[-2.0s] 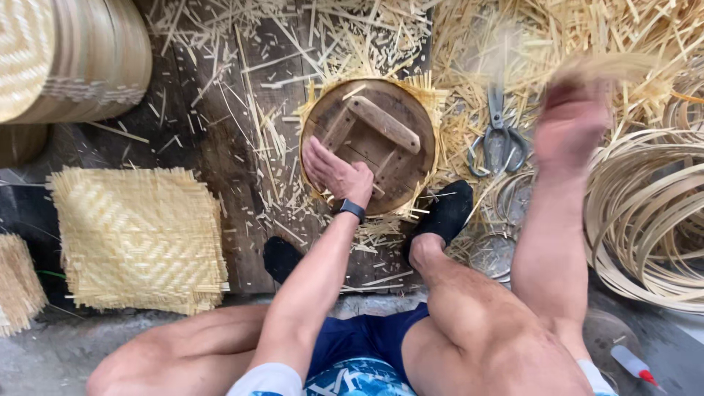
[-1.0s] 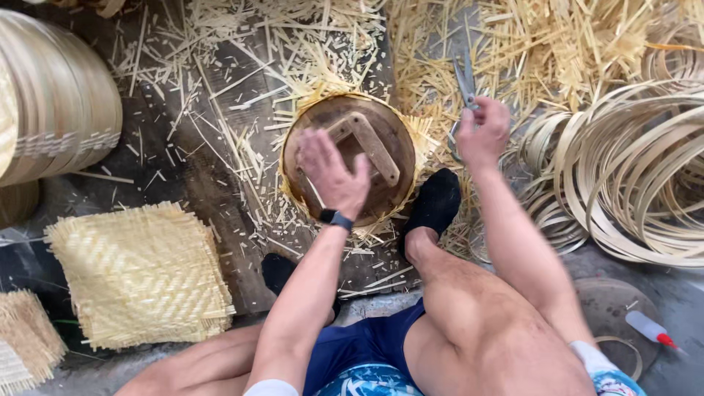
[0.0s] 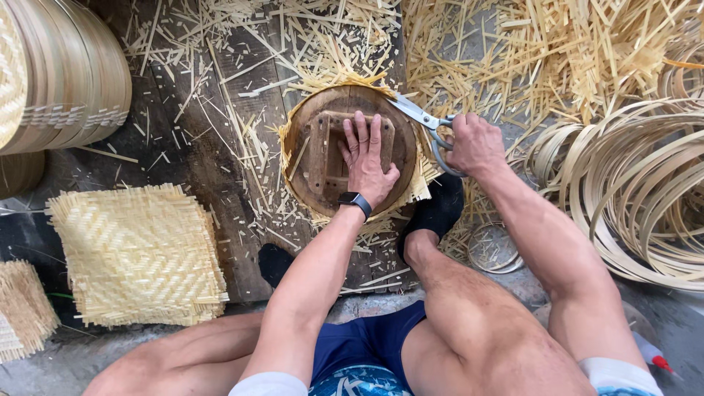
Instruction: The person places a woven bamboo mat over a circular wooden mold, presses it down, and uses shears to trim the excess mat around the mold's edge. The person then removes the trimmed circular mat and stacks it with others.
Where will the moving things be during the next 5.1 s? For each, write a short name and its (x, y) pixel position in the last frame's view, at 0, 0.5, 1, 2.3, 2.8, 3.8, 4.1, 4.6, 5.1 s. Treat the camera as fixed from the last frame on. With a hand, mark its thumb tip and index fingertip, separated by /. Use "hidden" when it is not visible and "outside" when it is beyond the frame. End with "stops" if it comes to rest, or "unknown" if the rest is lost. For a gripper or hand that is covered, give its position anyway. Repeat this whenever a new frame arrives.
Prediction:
large metal shears: (431, 123) (443, 126) (441, 130) (427, 118) (434, 116) (420, 114) (407, 106) (407, 104) (412, 110)
left hand: (392, 166)/(375, 115) (383, 183)/(395, 131) (396, 171)/(362, 133) (385, 192)/(367, 141) (367, 204)/(371, 152) (386, 168)/(342, 123) (386, 176)/(350, 124) (379, 191)/(366, 131) (360, 203)/(374, 148)
right hand: (447, 140)/(463, 129) (450, 134)/(466, 128) (449, 141)/(465, 128) (439, 125)/(455, 122) (444, 124)/(456, 116) (438, 123)/(449, 112) (425, 124)/(441, 106) (430, 118)/(441, 102) (430, 114)/(444, 108)

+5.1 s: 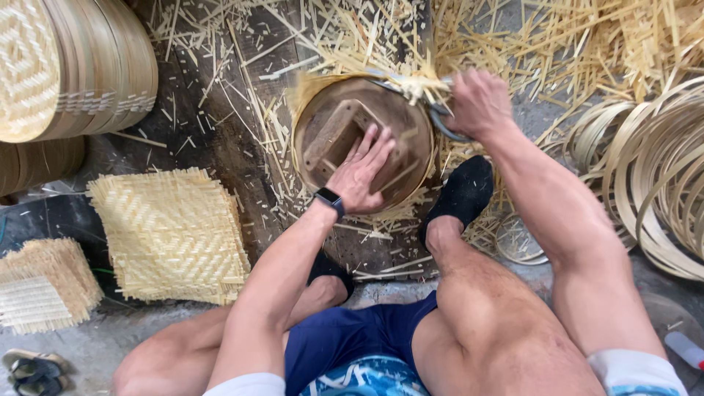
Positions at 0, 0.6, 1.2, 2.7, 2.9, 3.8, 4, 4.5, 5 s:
large metal shears: (431, 97) (445, 102) (443, 99) (437, 97) (426, 93) (463, 92) (509, 73) stops
left hand: (377, 195)/(390, 139) (406, 166)/(367, 123) (395, 189)/(379, 136) (403, 171)/(368, 116) (405, 176)/(376, 118) (398, 177)/(382, 122) (384, 121)/(376, 100) (400, 91)/(389, 85) (335, 79)/(326, 85)
right hand: (452, 100)/(466, 93) (462, 102)/(478, 102) (456, 106)/(476, 93) (455, 114)/(471, 93) (446, 112)/(464, 94) (478, 109)/(494, 113) (505, 102)/(531, 89) (420, 141)/(425, 142) (423, 149)/(427, 144)

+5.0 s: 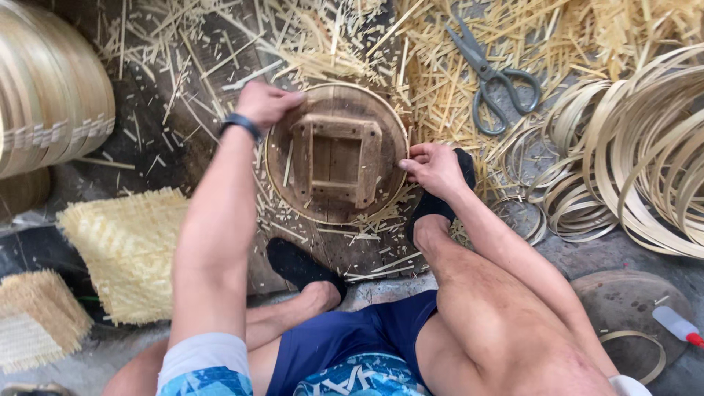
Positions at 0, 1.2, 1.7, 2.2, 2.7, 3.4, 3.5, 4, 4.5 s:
round wooden mold: (337, 154) (336, 121) (335, 120) (355, 125) (421, 168) (367, 135) (361, 131) (331, 113) (331, 113)
round woven bamboo tray: (337, 154) (334, 123) (333, 122) (324, 120) (272, 107) (333, 119) (330, 122) (316, 87) outside
left hand: (305, 95)/(295, 101) (320, 188)/(306, 185) (334, 195)/(325, 193) (309, 199)/(284, 183) (207, 155)/(229, 150) (267, 115)/(249, 106) (335, 129)/(308, 104) (316, 175)/(323, 160) (1, 166)/outside
right hand: (402, 160)/(406, 154) (406, 137)/(410, 126) (405, 141)/(413, 135) (349, 134)/(350, 116) (487, 171)/(438, 134) (440, 167)/(441, 165) (440, 167)/(443, 165) (430, 158)/(432, 157) (422, 151)/(426, 149)

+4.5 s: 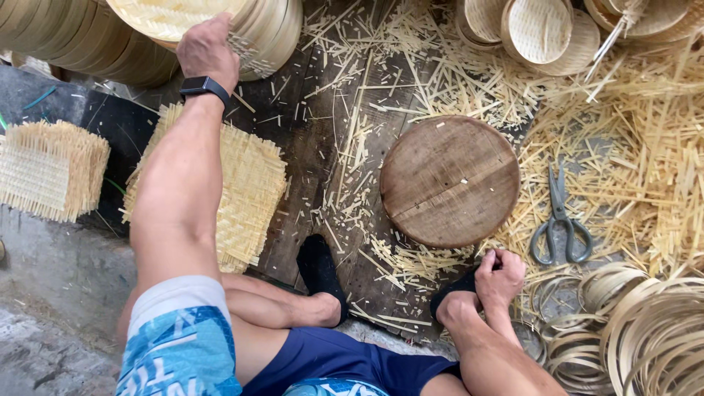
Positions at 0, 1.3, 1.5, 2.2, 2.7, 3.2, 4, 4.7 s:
square woven bamboo mat: (215, 187) (215, 187) (200, 175) (220, 173) (223, 174) (455, 167) (462, 185) (473, 190)
left hand: (218, 37)/(229, 15) (281, 202)/(227, 174) (266, 205)/(241, 186) (284, 194)/(245, 173) (277, 191)/(275, 193) (441, 253)/(437, 249) (384, 179)/(375, 173) (401, 203)/(393, 203)
right hand: (490, 252)/(493, 253) (489, 250)/(492, 251) (487, 251)/(490, 255) (489, 255)/(491, 258) (491, 255)/(492, 259) (517, 254)/(507, 251) (517, 222)/(528, 215) (441, 229)/(459, 200)

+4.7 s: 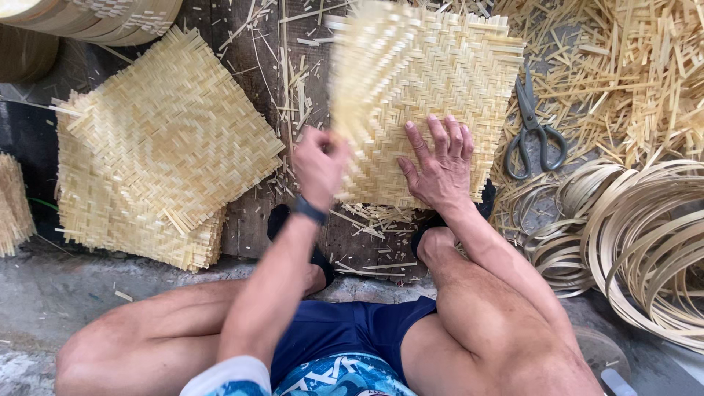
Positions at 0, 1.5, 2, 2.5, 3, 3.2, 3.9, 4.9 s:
thin bamboo hoop: hidden outside outside (470, 145) (412, 108) (411, 104) (409, 112) (408, 116)
left hand: (349, 143)/(340, 145) (327, 111)/(288, 82) (586, 263)/(612, 242) (301, 75)/(313, 114) (285, 77)/(300, 96) (295, 86)/(308, 87) (332, 110)/(329, 102) (331, 109)/(325, 103)
right hand: (399, 160)/(410, 124) (646, 274)/(654, 269) outside (680, 131)/(599, 147) (561, 129)/(561, 92) (521, 117)/(533, 93) (491, 117)/(494, 108) (490, 117)/(495, 110)

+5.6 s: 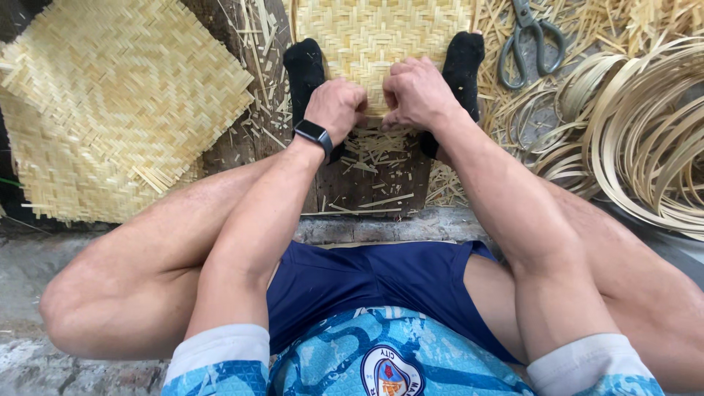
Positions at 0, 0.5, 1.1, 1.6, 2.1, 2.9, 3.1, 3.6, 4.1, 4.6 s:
square woven bamboo mat: (383, 38) (387, 33) (389, 30) (409, 0) outside (391, 37) (395, 44) (398, 44) (393, 48) (405, 43)
thin bamboo hoop: (384, 33) (387, 28) (389, 27) (413, 4) (415, 0) (391, 35) (395, 45) (401, 43) (397, 48) (405, 46)
left hand: (364, 116)/(357, 108) (356, 117)/(358, 112) (365, 110)/(361, 108) outside outside outside outside outside outside/(326, 18) outside/(332, 8)
right hand: (384, 127)/(398, 105) (389, 116)/(397, 111) (383, 132)/(388, 93) (374, 114)/(377, 60) (383, 75)/(384, 39) outside outside outside outside (358, 122)/(347, 83)

